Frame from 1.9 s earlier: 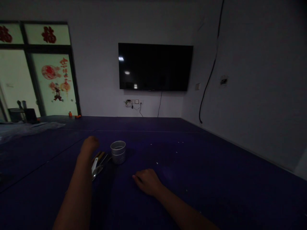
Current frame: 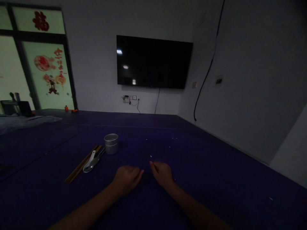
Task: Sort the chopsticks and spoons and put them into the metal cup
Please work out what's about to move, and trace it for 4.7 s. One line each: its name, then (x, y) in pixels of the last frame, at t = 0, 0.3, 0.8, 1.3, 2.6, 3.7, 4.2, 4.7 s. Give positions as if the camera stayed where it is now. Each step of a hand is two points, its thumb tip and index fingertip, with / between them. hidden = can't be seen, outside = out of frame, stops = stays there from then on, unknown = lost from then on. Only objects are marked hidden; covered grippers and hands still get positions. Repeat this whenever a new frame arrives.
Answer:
bundle of wooden chopsticks: (83, 164) (83, 164) (83, 164) (83, 164) (85, 160) (83, 161) (83, 161) (90, 160)
left hand: (142, 171)/(136, 177) (139, 180)/(134, 186) (136, 176)/(130, 184) (133, 171)/(129, 178) (93, 157)/(89, 163) (91, 158)/(89, 162) (91, 160)/(90, 162) unknown
right hand: (150, 162)/(152, 172) (144, 172)/(147, 179) (144, 174)/(149, 180) (144, 177)/(150, 182) stops

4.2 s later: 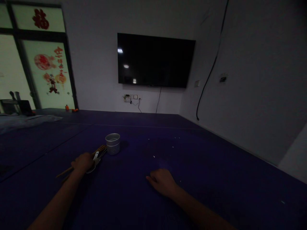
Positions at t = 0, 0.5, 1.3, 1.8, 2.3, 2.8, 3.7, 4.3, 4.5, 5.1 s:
bundle of wooden chopsticks: (84, 162) (94, 161) (117, 158) (138, 170) stops
right hand: (148, 177)/(153, 183) (147, 177)/(153, 183) (146, 172)/(146, 171) (145, 178)/(140, 165) (144, 183)/(139, 171) (144, 182)/(140, 170) (144, 182)/(139, 168) (143, 183)/(139, 170) stops

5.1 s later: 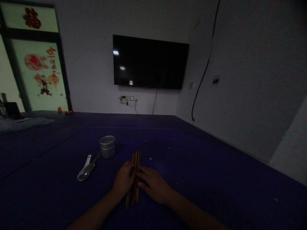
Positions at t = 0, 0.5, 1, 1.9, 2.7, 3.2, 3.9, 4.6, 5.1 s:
single wooden chopstick: hidden hidden hidden hidden hidden hidden hidden (141, 154) (145, 170)
left hand: (132, 171)/(138, 168) (133, 170)/(139, 169) (135, 168)/(140, 167) (135, 171)/(142, 166) (135, 172)/(142, 166) (136, 175)/(141, 167) (138, 174)/(141, 163) (140, 170)/(136, 179) (148, 185)/(147, 186)
right hand: (138, 186)/(134, 175) (138, 187)/(135, 175) (139, 186)/(135, 174) (139, 185)/(136, 173) (139, 186)/(136, 173) (141, 185)/(136, 172) (143, 177)/(136, 169) (148, 171)/(142, 160) (146, 174)/(140, 173)

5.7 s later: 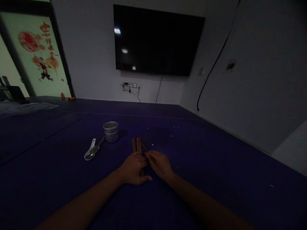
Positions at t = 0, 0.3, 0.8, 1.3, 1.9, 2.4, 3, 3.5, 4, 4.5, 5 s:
single wooden chopstick: hidden hidden hidden hidden hidden hidden (160, 142) (162, 154) (146, 160) (145, 161) hidden
left hand: (153, 182)/(150, 169) (150, 194)/(149, 173) (148, 183)/(147, 173) (149, 183)/(145, 176) (148, 180)/(146, 176) (149, 172)/(151, 169) (151, 172)/(146, 169) (145, 164)/(145, 165) (144, 164)/(145, 164) (136, 154)/(134, 156) (136, 156)/(139, 151)
right hand: (148, 156)/(143, 156) (149, 156)/(143, 155) (152, 160)/(144, 154) (150, 162)/(142, 155) (148, 164)/(140, 156) (148, 168)/(140, 156) (165, 149)/(159, 146) (168, 140)/(166, 137) (147, 160)/(143, 154) (144, 163)/(141, 155) (143, 165)/(139, 156)

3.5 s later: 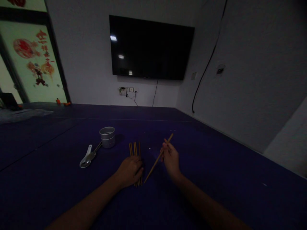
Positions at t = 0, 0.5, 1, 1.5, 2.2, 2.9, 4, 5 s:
single wooden chopstick: (159, 157) (143, 165) (142, 165) hidden hidden hidden hidden hidden
left hand: (142, 169)/(142, 169) (141, 169)/(142, 169) (133, 158)/(132, 161) (134, 161)/(136, 155) (137, 160)/(137, 154) stops
right hand: (164, 143)/(163, 140) (144, 165)/(140, 158) (141, 168)/(139, 160) (140, 170)/(136, 161) (136, 177)/(136, 161) (136, 175)/(137, 159) stops

